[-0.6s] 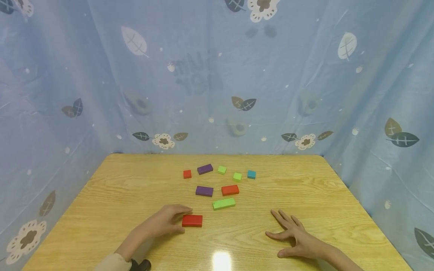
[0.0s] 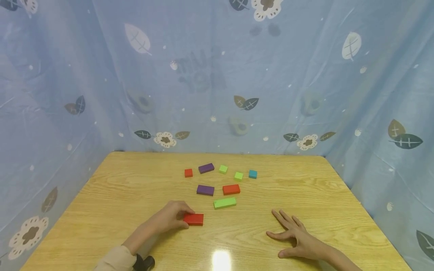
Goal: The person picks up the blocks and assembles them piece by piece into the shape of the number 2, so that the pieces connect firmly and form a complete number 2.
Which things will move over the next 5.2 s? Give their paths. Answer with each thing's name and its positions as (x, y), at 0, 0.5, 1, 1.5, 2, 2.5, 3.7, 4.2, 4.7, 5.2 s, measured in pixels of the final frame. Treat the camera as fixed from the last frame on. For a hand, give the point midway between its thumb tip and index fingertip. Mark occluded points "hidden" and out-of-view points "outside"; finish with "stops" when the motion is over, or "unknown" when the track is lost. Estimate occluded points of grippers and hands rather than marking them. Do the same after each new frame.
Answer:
red rectangular block: (194, 219) (195, 216) (200, 217) (205, 221) (214, 226) (222, 231) (223, 237) stops
left hand: (193, 222) (193, 219) (199, 220) (204, 226) (213, 231) (222, 234) (222, 241) stops

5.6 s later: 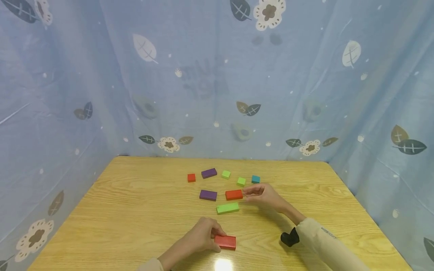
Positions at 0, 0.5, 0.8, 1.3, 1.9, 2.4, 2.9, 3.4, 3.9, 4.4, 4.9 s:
long green block: (228, 208) (228, 208) (228, 208) (230, 210) (242, 213) (246, 223) (250, 229) (253, 237) (253, 241) stops
right hand: (246, 197) (240, 205) (238, 208) (240, 208) (254, 211) (258, 221) (262, 227) (266, 235) (265, 239) stops

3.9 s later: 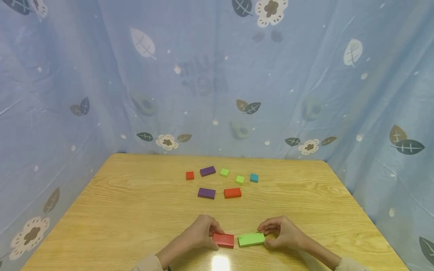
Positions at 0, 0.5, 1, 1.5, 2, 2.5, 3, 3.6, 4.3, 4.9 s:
long green block: (252, 239) (254, 239) (254, 240) (250, 239) (247, 240) (247, 239) (247, 239) (243, 238) stops
left hand: (222, 245) (222, 245) (222, 245) (222, 245) (222, 245) (222, 246) (222, 246) (223, 246) (222, 243) (207, 185)
right hand: (264, 237) (267, 238) (266, 238) (263, 239) (260, 240) (257, 240) (252, 238) (233, 244) stops

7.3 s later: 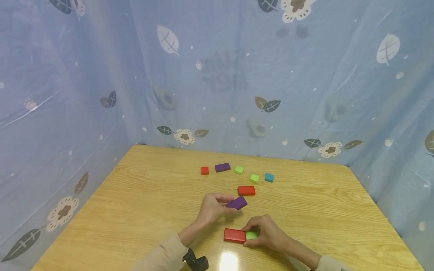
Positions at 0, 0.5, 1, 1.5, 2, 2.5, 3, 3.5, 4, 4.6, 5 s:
purple rectangular block: (237, 203) (237, 215) stops
left hand: (237, 207) (239, 219) (240, 222) (239, 220) (235, 219) (236, 221) (234, 220) (237, 228) (238, 232) stops
right hand: (243, 240) (243, 240) (243, 240) (243, 240) (243, 240) (243, 240) (244, 240) (243, 240) (243, 240) (260, 191) (258, 176)

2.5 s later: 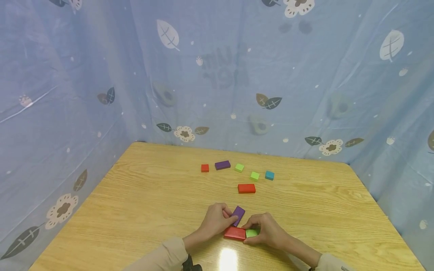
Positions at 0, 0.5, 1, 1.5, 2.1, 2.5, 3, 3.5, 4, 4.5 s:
red rectangular block: (247, 188) (247, 188) (247, 188) (247, 188) (247, 188) (247, 188) (246, 189) (248, 187) (251, 194) (250, 204)
left hand: (236, 220) (234, 219) (238, 226) (238, 230) stops
right hand: (244, 238) (244, 238) (244, 238) (243, 238) (261, 189) (258, 175) (250, 186) (250, 188) (254, 195) (253, 206)

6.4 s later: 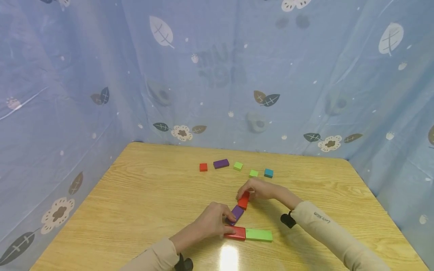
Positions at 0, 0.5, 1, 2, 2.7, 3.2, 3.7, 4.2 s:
small blue square block: (269, 173) (269, 173) (269, 173) (269, 173) (269, 172) (273, 168) (275, 164) (268, 165)
right hand: (244, 201) (245, 202) (244, 201) (277, 162) (273, 173) (278, 168) (279, 165) (273, 167)

